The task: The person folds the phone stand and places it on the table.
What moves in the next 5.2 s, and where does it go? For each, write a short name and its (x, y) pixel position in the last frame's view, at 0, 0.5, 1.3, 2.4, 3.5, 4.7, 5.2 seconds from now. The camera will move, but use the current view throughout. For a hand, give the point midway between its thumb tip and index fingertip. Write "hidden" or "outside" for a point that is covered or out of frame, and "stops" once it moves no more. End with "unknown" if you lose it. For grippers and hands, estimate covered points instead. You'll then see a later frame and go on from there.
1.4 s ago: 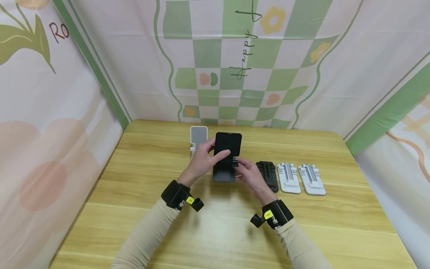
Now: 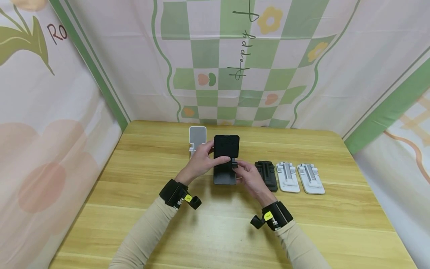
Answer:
left hand: (235, 151) (234, 151) (232, 150) (231, 149) (235, 148) (238, 164) (239, 167)

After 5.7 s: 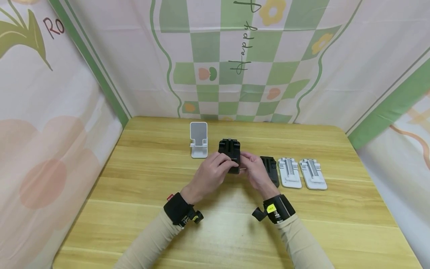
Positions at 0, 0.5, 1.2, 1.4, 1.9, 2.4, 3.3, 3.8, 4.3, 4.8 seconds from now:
black folding phone stand: (230, 155) (230, 156) (228, 158) (229, 158) (228, 159) (228, 159) (229, 159) (236, 164) (241, 166) (243, 168)
left hand: (241, 166) (227, 150) (230, 155) (230, 155) (230, 156) (230, 156) (231, 158) (237, 162) (242, 163) (246, 166)
right hand: (243, 154) (244, 154) (243, 156) (244, 155) (244, 155) (243, 156) (246, 156) (273, 141) (279, 142) (278, 143)

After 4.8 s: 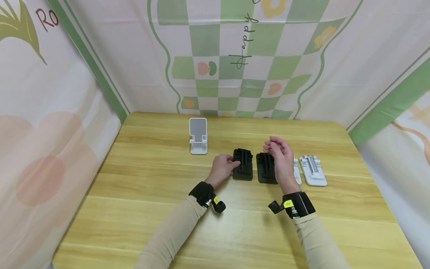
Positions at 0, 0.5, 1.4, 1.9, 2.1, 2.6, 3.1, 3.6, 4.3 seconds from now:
white folding phone stand: (198, 136) (198, 136) (198, 136) (198, 136) (198, 136) (198, 136) (198, 136) (202, 134) (217, 140)
left hand: (246, 163) (246, 164) (232, 155) (204, 131) (199, 125) (201, 122) (206, 125) (208, 124) (225, 129)
right hand: (279, 140) (278, 141) (274, 144) (272, 146) (272, 147) (270, 149) (268, 150) (266, 150) (257, 151)

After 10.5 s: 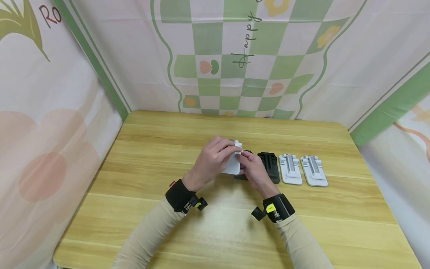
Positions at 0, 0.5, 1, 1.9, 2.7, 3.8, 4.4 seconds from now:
left hand: (244, 150) (243, 159) (241, 163) (241, 161) (231, 152) stops

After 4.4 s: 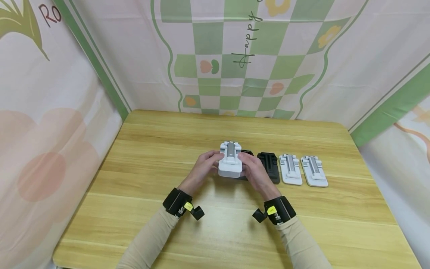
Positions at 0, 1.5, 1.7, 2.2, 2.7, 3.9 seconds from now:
white folding phone stand: (230, 159) (229, 161) (227, 161) (221, 161) stops
left hand: (231, 155) (230, 158) (228, 157) (223, 158) stops
right hand: (244, 155) (242, 157) (247, 153) (255, 148) (259, 148) (259, 149)

